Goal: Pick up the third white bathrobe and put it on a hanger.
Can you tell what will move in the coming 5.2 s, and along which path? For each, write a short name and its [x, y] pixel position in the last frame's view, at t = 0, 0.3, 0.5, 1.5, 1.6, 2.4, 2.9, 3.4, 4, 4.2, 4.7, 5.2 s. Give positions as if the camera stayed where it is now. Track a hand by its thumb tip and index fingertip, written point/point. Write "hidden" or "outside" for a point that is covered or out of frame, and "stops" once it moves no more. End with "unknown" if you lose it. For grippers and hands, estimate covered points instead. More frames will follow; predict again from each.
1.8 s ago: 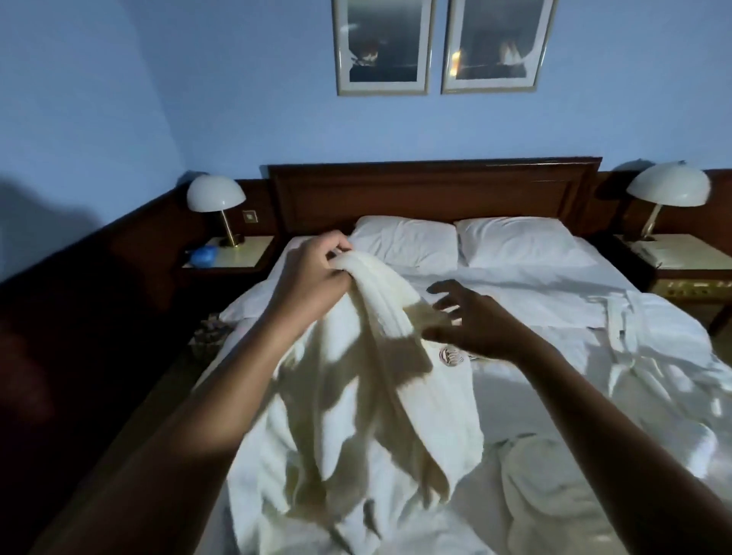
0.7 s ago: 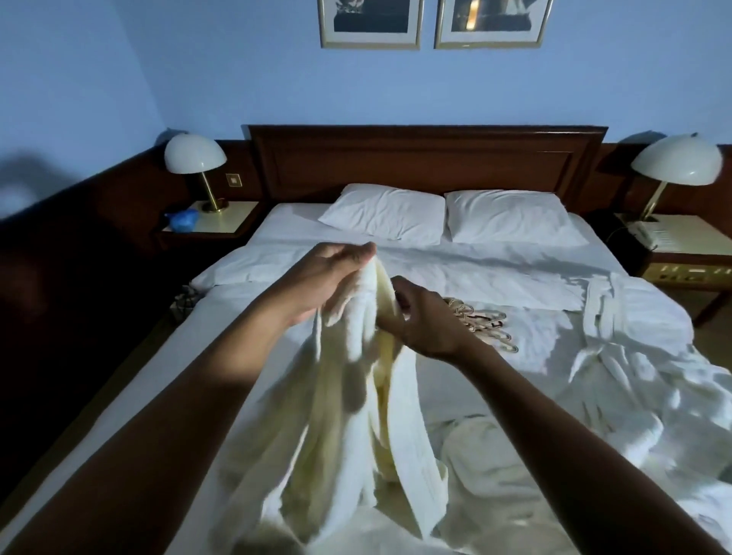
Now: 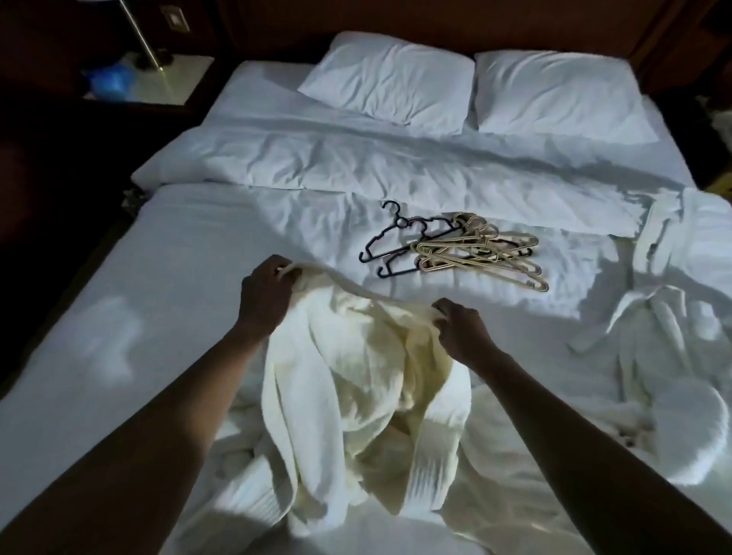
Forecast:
white bathrobe with chest logo: [355, 400] [354, 421] [361, 415] [364, 400] [365, 398] [369, 404] [361, 457] [342, 531] [336, 527] [334, 530] [341, 501] [300, 499]
gold plastic hanger: [483, 261] [483, 261] [483, 261] [454, 298] [457, 299] [454, 274] [407, 449] [430, 513] [401, 404] [404, 402] [405, 309] [435, 283]
left hand: [293, 274]/[294, 275] [321, 347]/[320, 347] [326, 360]/[328, 355] [332, 334]/[333, 347] [330, 331]/[330, 343] [347, 333]/[349, 345] [361, 345]/[370, 333] [364, 353]/[353, 357] [338, 314]/[358, 300] [370, 306]/[369, 307] [330, 409]/[341, 345] [267, 271]/[257, 267]
right hand: [437, 324]/[433, 312] [406, 353]/[415, 349] [422, 295]/[424, 300] [428, 304]/[433, 279] [427, 310]/[445, 276] [480, 277]/[474, 285] [427, 401]/[426, 410] [406, 439]/[396, 440] [375, 342]/[373, 298] [389, 291]/[385, 319] [465, 156]/[439, 194] [499, 146]/[479, 182]

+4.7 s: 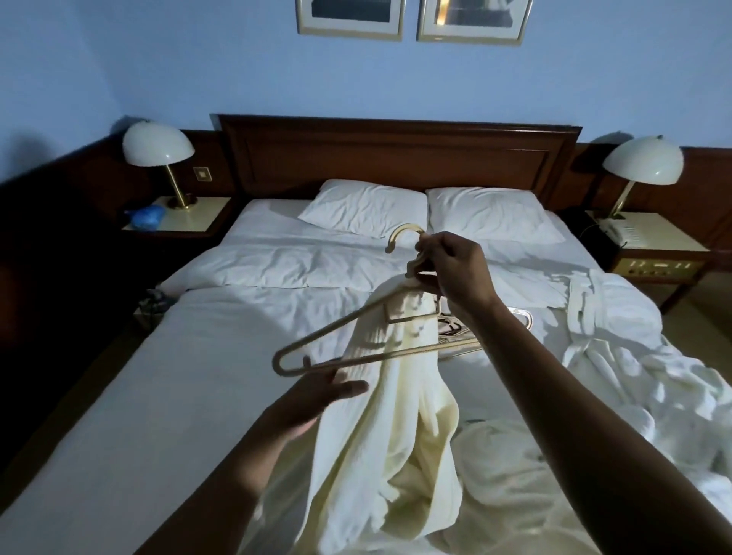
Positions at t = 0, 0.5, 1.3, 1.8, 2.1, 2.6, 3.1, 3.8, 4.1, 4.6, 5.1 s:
white bathrobe with chest logo: [383, 429] [361, 422] [359, 398] [363, 382] [377, 370] [369, 342] [382, 323] [403, 272] [398, 219] [376, 277] [370, 296]
gold plastic hanger: [406, 320] [421, 306] [401, 277] [377, 259] [364, 253] [369, 202] [378, 171] [450, 82] outside [376, 100] [315, 136]
left hand: [371, 379]/[370, 352] [340, 296]/[336, 294] [359, 264]/[341, 259] [335, 234]/[331, 227] [329, 236]/[317, 245] [332, 189]/[310, 199] [296, 172]/[295, 157] [304, 155]/[289, 159] [234, 17]/[227, 34] [361, 74]/[338, 72] [297, 124]/[295, 107]
right hand: [424, 240]/[416, 255] [436, 236]/[432, 250] [447, 235]/[433, 252] [455, 284]/[452, 289] [481, 217]/[483, 220] [420, 215]/[425, 221] [418, 170]/[439, 181] [484, 64]/[495, 93] outside [441, 94]/[442, 83] [531, 121]/[512, 135]

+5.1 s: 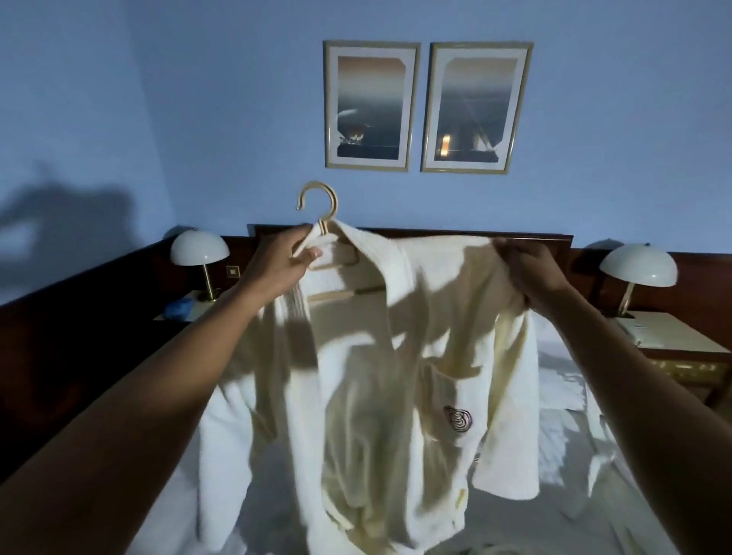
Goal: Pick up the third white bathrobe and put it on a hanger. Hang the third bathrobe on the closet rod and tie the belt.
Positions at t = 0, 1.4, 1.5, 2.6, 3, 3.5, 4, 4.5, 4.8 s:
white bathrobe with chest logo: [372, 389] [484, 358] [497, 357] hidden hidden hidden hidden hidden hidden
gold plastic hanger: [332, 257] [482, 189] [506, 192] hidden hidden hidden hidden hidden hidden
left hand: [319, 250]/[318, 238] [486, 353]/[445, 312] [470, 354]/[453, 310] unknown
right hand: [498, 249]/[485, 258] [532, 198]/[535, 223] [554, 208]/[561, 232] unknown

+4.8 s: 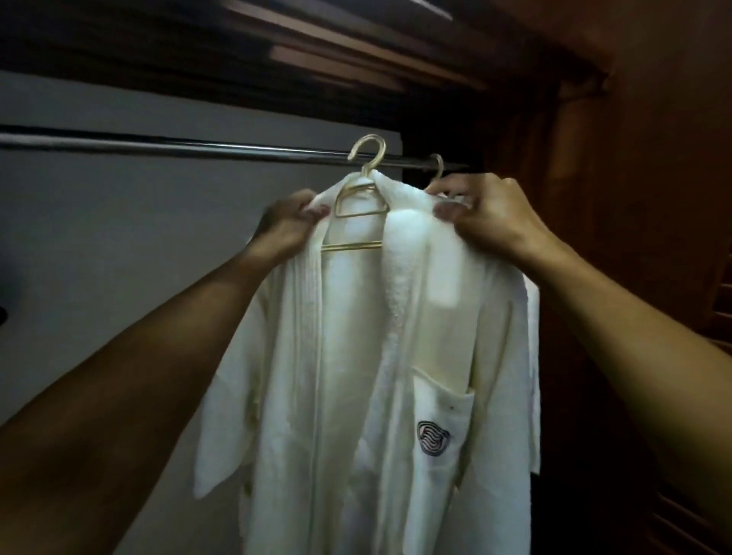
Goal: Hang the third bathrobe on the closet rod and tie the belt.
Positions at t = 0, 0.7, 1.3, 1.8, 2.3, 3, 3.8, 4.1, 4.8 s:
white bathrobe with chest logo: [372, 378] [397, 319] [412, 320] [402, 327] [400, 330] [397, 337] [402, 340] [397, 333] [392, 348]
gold plastic hanger: [360, 208] [375, 215] [407, 213] [404, 212] [397, 215] stops
left hand: [325, 207]/[320, 214] [365, 194]/[372, 198] [408, 189]/[416, 194] [336, 233]/[338, 233] [327, 247]/[325, 245] [419, 245]/[415, 238] [406, 242]/[405, 245] [408, 324]/[404, 317] [345, 405]/[341, 392]
right hand: [436, 204]/[425, 188] [448, 212]/[442, 192] [428, 207]/[426, 201] [423, 198]/[427, 196] [458, 223]/[462, 214] [478, 251]/[487, 259] [475, 296]/[480, 288] [441, 392]/[451, 366] [395, 483]/[393, 466]

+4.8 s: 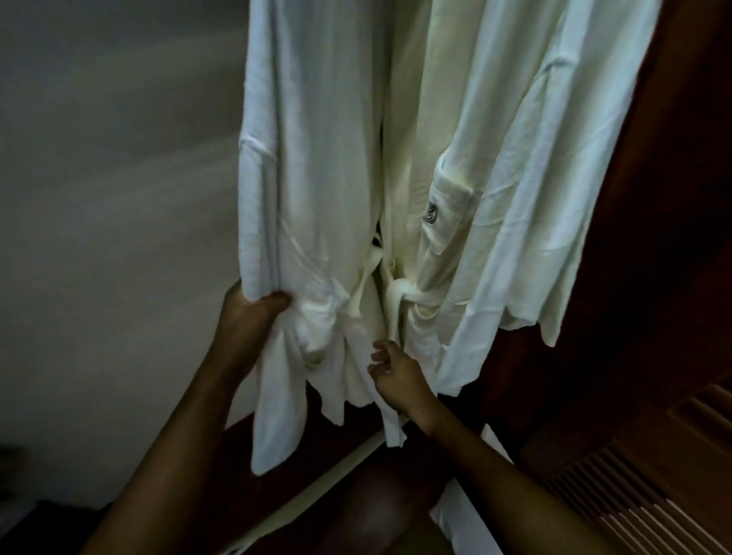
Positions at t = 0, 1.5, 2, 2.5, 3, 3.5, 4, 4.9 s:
white bathrobe with chest logo: [366, 206] [381, 214] [358, 208] [349, 177] [315, 188] [294, 223] [334, 237] [353, 263]
white bathrobe belt: hidden [462, 382] [367, 434] [431, 445] hidden hidden hidden [282, 382]
left hand: [288, 301]/[285, 280] [445, 316]/[436, 302] [263, 174]/[258, 168] [294, 132]/[304, 132] [334, 252]/[338, 243] [322, 257]/[343, 281] [401, 349]/[406, 321] [251, 417]/[249, 415]
right hand: [374, 367]/[373, 345] [427, 387]/[461, 354] [451, 346]/[465, 329] [460, 334]/[487, 311] [363, 296]/[386, 263] [380, 310]/[401, 269] [419, 323]/[430, 291] [422, 327]/[452, 290]

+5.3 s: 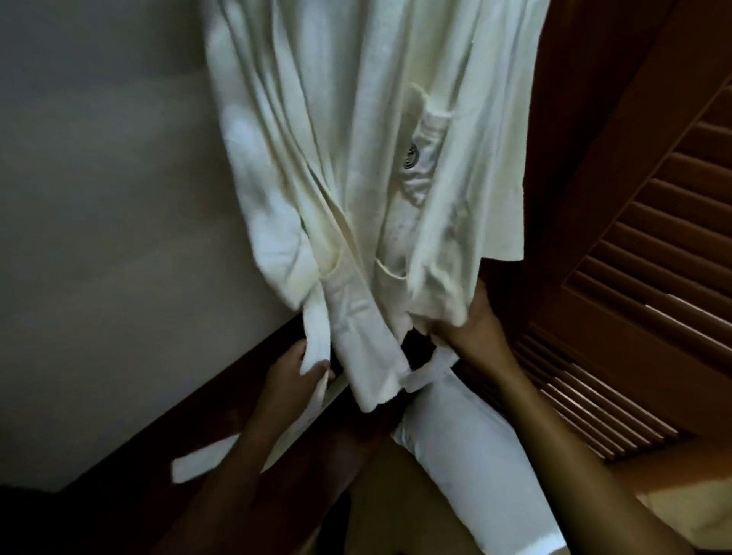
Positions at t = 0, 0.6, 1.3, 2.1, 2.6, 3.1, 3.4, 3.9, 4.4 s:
white bathrobe belt: [317, 338] [286, 412] [365, 365] [371, 348] [348, 370] [353, 380] [358, 375] [357, 367] [339, 354]
left hand: [324, 365]/[324, 354] [291, 437]/[292, 452] [351, 374]/[354, 373] [365, 346]/[370, 347] [351, 377]/[350, 371] [352, 381]/[354, 382] [359, 380]/[362, 385] [355, 363]/[360, 361] [340, 363]/[331, 351]
right hand: [420, 315]/[450, 276] [431, 425]/[432, 409] [361, 395]/[374, 401] [396, 358]/[396, 366] [359, 358]/[360, 355] [371, 408]/[370, 414] [382, 385]/[377, 384] [371, 361]/[365, 355] [350, 321]/[353, 331]

